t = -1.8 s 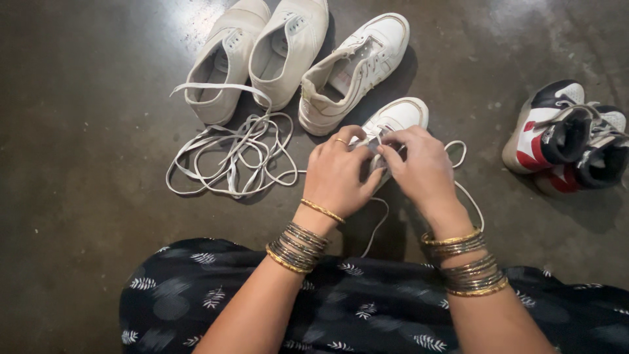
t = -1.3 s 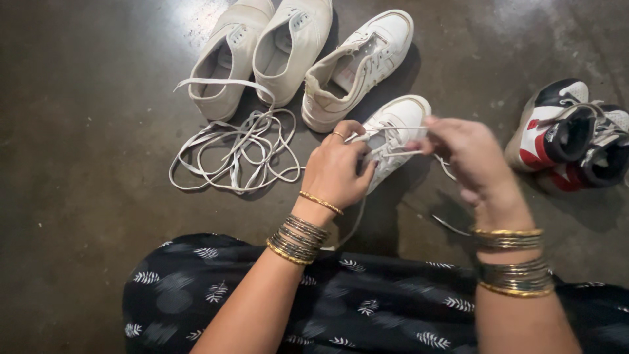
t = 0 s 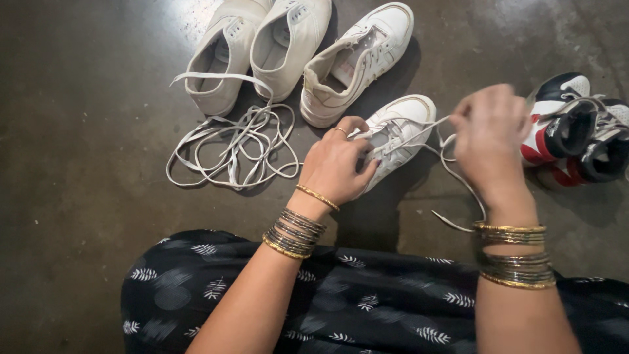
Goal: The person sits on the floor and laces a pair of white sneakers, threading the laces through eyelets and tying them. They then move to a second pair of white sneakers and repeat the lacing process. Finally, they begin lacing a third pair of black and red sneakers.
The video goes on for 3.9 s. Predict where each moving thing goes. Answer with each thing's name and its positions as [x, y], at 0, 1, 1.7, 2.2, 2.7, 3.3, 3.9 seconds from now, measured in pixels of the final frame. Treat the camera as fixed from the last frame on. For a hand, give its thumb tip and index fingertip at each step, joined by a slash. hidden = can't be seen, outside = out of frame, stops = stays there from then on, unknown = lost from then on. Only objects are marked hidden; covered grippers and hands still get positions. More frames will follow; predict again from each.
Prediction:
white leather sneaker: [387, 143] [387, 141] [387, 140] [380, 148] [378, 150] [377, 150] [373, 151]
white shoelace: [442, 148] [441, 146] [446, 152] [458, 158] [455, 157] [454, 150] [444, 155]
left hand: [375, 162]/[367, 154] [378, 163]/[369, 154] [380, 164]/[369, 154] [369, 153]/[373, 136] [360, 136]/[362, 129] [352, 130]/[354, 123] [361, 136]/[361, 127]
right hand: [449, 122]/[457, 117] [443, 119]/[451, 116] [463, 117]/[485, 102] [388, 137]/[393, 128] [383, 139]/[384, 129] [378, 152]/[381, 138] [371, 138]/[376, 132]

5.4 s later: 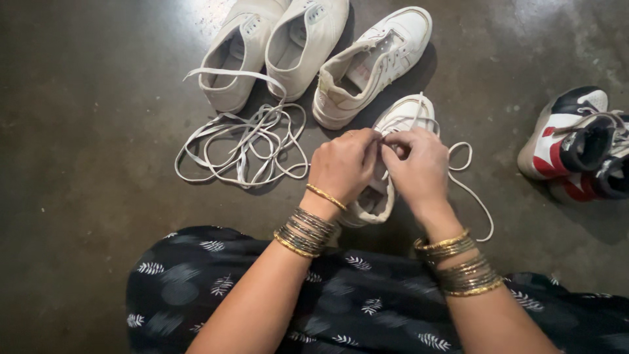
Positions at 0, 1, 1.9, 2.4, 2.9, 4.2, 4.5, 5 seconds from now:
white shoelace: [452, 162] [454, 163] [450, 163] [386, 177] [383, 162] [390, 163] [394, 163] [395, 159]
left hand: [376, 144]/[376, 136] [374, 141]/[373, 135] [375, 142]/[375, 133] [372, 139]/[373, 128] [373, 142]/[376, 124] [368, 149]/[382, 133] [376, 156]/[389, 139] [382, 163]/[386, 153]
right hand: [384, 147]/[388, 141] [377, 155]/[382, 151] [384, 144]/[388, 140] [392, 223]/[396, 218] [379, 148]/[385, 138] [391, 151]/[406, 139] [404, 153]/[415, 133] [399, 158]/[407, 134]

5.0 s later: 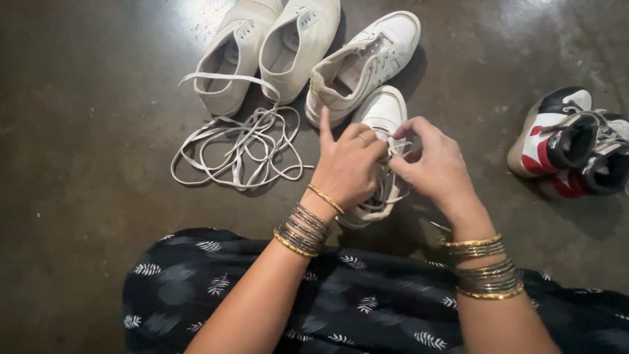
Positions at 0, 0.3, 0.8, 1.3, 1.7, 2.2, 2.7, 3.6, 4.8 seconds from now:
white shoelace: [391, 157] [390, 154] [381, 138] [374, 133] [350, 122] [335, 117] [372, 138] [351, 136] [374, 140]
left hand: [378, 162]/[382, 152] [379, 153]/[378, 155] [354, 119]/[365, 132] [327, 107]/[337, 121] [272, 92]/[289, 94] [230, 93]/[241, 88] [355, 129]/[350, 106] [280, 106]/[277, 98] [360, 135]/[353, 131]
right hand: [395, 156]/[402, 133] [391, 158]/[400, 134] [405, 149]/[415, 128] [402, 147]/[413, 127] [403, 148]/[413, 128] [404, 148]/[411, 132] [401, 144]/[405, 135] [400, 146]/[410, 129] [397, 139]/[410, 139]

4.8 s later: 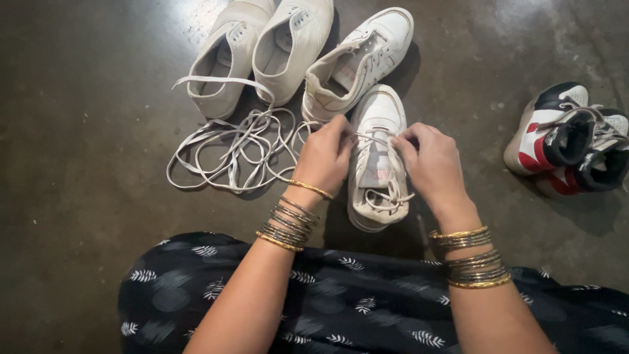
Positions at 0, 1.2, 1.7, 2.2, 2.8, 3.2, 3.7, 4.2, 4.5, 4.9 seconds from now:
white shoelace: [368, 141] [401, 153] [392, 159] [399, 142] [398, 163] [400, 143] [434, 141] [403, 154] [442, 140] [401, 150]
left hand: [353, 136]/[346, 132] [368, 163]/[363, 143] [367, 150]/[369, 145] [351, 143]/[359, 138] [357, 152]/[366, 146] stops
right hand: [390, 139]/[403, 138] [396, 155]/[410, 136] [404, 143]/[405, 134] [420, 133]/[424, 124] [408, 129]/[413, 130] [420, 123]/[424, 115] [478, 111]/[485, 118] [408, 137]/[415, 132] [492, 109]/[498, 112] [407, 143]/[414, 134]

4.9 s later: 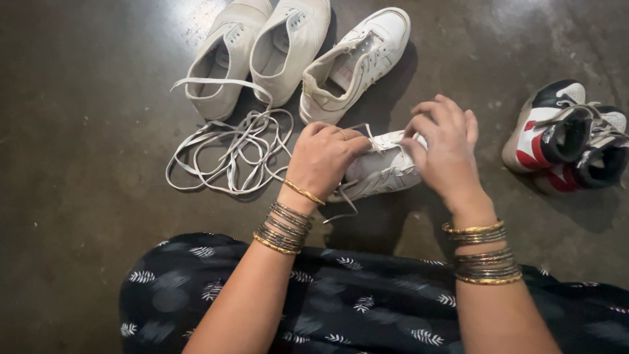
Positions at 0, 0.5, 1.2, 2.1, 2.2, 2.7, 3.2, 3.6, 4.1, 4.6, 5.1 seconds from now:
white leather sneaker: [377, 165] [377, 171] [377, 169] [378, 170] [379, 170] [374, 163] [373, 149] [371, 140] stops
white shoelace: [401, 149] [400, 158] [404, 167] [458, 114] [459, 112] [432, 122] [445, 115] [455, 123] [462, 125] [451, 131] [434, 131]
left hand: [355, 153]/[366, 145] [358, 154]/[367, 149] [359, 153]/[365, 150] [359, 158]/[373, 146] [359, 158]/[373, 147] [357, 148]/[365, 133] [370, 172]/[362, 158] [361, 163]/[350, 150] stops
right hand: [407, 142]/[414, 133] [400, 144]/[407, 138] [404, 146]/[410, 138] [398, 143]/[402, 139] [397, 138]/[402, 137] [430, 130]/[444, 113] [401, 158]/[411, 147] [535, 116]/[545, 118] [390, 152]/[401, 141] [474, 126]/[489, 117] [438, 128]/[448, 125]

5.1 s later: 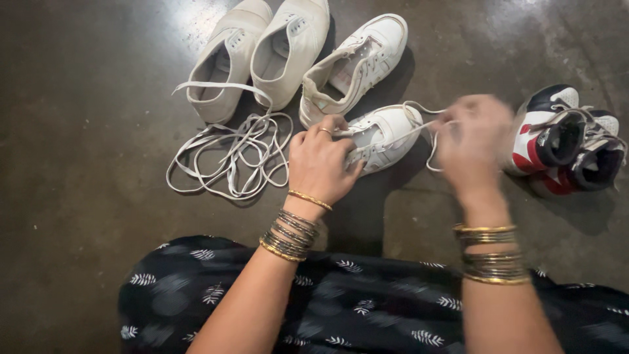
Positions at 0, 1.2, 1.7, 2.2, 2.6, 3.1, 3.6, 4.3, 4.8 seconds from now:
white leather sneaker: [371, 142] [366, 141] [368, 141] [376, 148] [372, 129] [361, 69] [417, 85] stops
white shoelace: [432, 133] [461, 135] [443, 146] [443, 138] [472, 126] [421, 152] [410, 167] [269, 167] [265, 160]
white leather sneaker: [353, 71] [353, 71] [353, 71] [353, 71] [353, 71] [306, 61] [371, 67] stops
black, red and white sneaker: [545, 130] [545, 130] [545, 130] [545, 130] [545, 130] [545, 130] [545, 130] [495, 162] [427, 193]
left hand: [359, 163]/[350, 149] [360, 162]/[349, 148] [361, 162]/[349, 145] [335, 190]/[345, 147] [355, 185]/[359, 142] [365, 113]/[355, 63] [398, 167]/[397, 141] [276, 157]/[275, 118] [386, 202]/[377, 174]
right hand: [436, 129]/[446, 126] [379, 151]/[393, 141] [451, 125]/[465, 121] [437, 148]/[438, 140] [479, 116]/[493, 106] [429, 139]/[457, 107] [406, 151]/[419, 124] [460, 169]/[465, 145] [440, 220]/[420, 185]

